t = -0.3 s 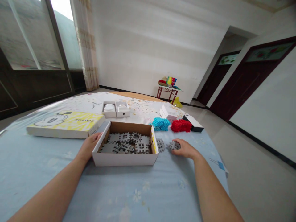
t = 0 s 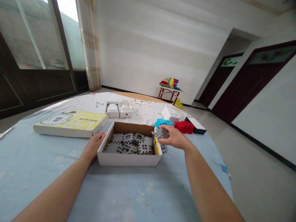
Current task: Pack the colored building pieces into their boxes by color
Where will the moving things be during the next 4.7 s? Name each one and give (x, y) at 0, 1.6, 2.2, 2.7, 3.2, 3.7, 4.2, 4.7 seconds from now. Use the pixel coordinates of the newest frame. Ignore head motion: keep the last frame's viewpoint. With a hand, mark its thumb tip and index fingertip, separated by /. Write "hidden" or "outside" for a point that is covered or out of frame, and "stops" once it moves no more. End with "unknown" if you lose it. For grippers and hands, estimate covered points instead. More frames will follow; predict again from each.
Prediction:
handful of gray building pieces: (164, 149) (165, 143) (161, 143) (166, 141) (142, 138) (140, 141) hidden hidden
right hand: (159, 142)/(158, 128) (166, 147)/(166, 134) (160, 149)/(162, 136) (166, 145)/(165, 136) (141, 147)/(138, 131) (135, 145)/(135, 132) (132, 143)/(132, 130) (161, 135)/(159, 133)

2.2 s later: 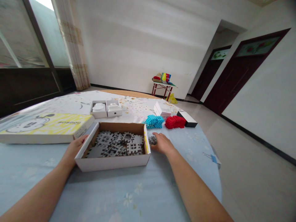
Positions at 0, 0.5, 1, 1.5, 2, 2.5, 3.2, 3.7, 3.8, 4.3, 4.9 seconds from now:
yellow Bobdog shoebox lid: (48, 127) (48, 127) (48, 127) (48, 127) (48, 127) (48, 127) (53, 124) (108, 116) (111, 119) (112, 124) (116, 116)
handful of gray building pieces: (153, 140) (157, 138) (128, 139) (127, 141) hidden hidden hidden hidden hidden hidden hidden
left hand: (93, 140)/(95, 138) (93, 141)/(95, 139) (93, 139)/(96, 140) (93, 138)/(95, 142) (92, 138)/(96, 141) (85, 135)/(86, 131) (75, 133)/(70, 126) (118, 131)/(114, 118) (127, 136)/(127, 124) (119, 133)/(118, 125) (80, 111)/(85, 111)
right hand: (151, 146)/(153, 133) (157, 143)/(156, 133) (126, 149)/(124, 131) (121, 147)/(121, 132) (119, 144)/(118, 130) (151, 133)/(149, 131) (151, 134)/(148, 132) (144, 129)/(143, 124) (145, 128)/(143, 123) (135, 141)/(136, 129) (139, 137)/(141, 121)

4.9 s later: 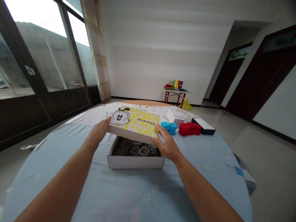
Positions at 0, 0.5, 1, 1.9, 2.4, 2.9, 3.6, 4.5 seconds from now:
white cardboard shoebox base: (136, 155) (136, 155) (136, 155) (136, 165) (136, 155) stops
yellow Bobdog shoebox lid: (134, 123) (137, 134) (136, 144) (137, 144) (138, 136) (137, 137) (137, 138) (138, 139)
left hand: (111, 119)/(112, 119) (110, 134)/(114, 134) (112, 148)/(116, 146) (115, 143)/(115, 142) (118, 134)/(118, 133) (115, 137)/(117, 134) (117, 141)/(114, 143) (125, 142)/(125, 144)
right hand: (154, 140)/(155, 126) (164, 141)/(160, 131) (162, 155)/(157, 140) (160, 162)/(158, 135) (158, 154)/(161, 129) (159, 146)/(161, 130) (158, 129)/(156, 127) (160, 135)/(159, 136)

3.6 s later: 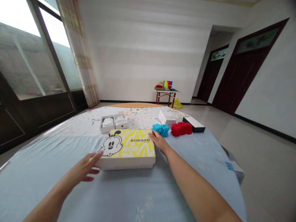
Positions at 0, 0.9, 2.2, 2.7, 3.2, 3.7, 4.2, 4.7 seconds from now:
white cardboard shoebox base: (127, 168) (127, 167) hidden hidden (152, 125) stops
yellow Bobdog shoebox lid: (128, 146) (128, 148) hidden hidden (150, 116) stops
left hand: (103, 153)/(101, 156) (113, 154)/(114, 155) unknown
right hand: (149, 134)/(147, 131) (152, 140)/(152, 141) (156, 151)/(153, 151) (152, 155)/(150, 154) (169, 134)/(169, 132) (164, 127)/(168, 126) (167, 132)/(170, 129) (163, 139)/(163, 134)

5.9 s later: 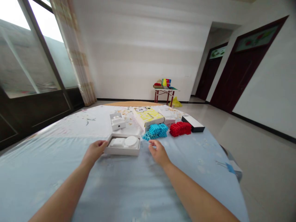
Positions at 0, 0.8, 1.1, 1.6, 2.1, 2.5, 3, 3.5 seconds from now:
white molded plastic insert: hidden (131, 146) (132, 146) (128, 144) (130, 141) (130, 149) (128, 140) (118, 130)
right hand: (150, 146)/(148, 142) (139, 148)/(140, 138) (139, 148)/(138, 135) (135, 145)/(132, 128) (135, 143)/(138, 128) (137, 153)/(137, 140) (137, 140)/(136, 127) (124, 132)/(129, 124)

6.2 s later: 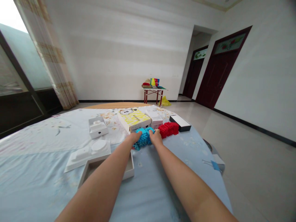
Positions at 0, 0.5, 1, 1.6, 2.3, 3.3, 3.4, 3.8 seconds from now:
shallow white box: (104, 170) (104, 170) (104, 170) (104, 170) (104, 170) (100, 189) (101, 189) (102, 186)
pile of blue building pieces: (144, 138) (150, 144) (147, 148) stops
handful of blue building pieces: hidden hidden hidden hidden (142, 143) (93, 182) stops
right hand: (151, 130)/(154, 130) (157, 137)/(159, 136) (160, 136)/(163, 133) (147, 153)/(144, 132) (142, 151)/(139, 138) (98, 180)/(97, 173) (99, 180)/(96, 177) (100, 179)/(93, 178)

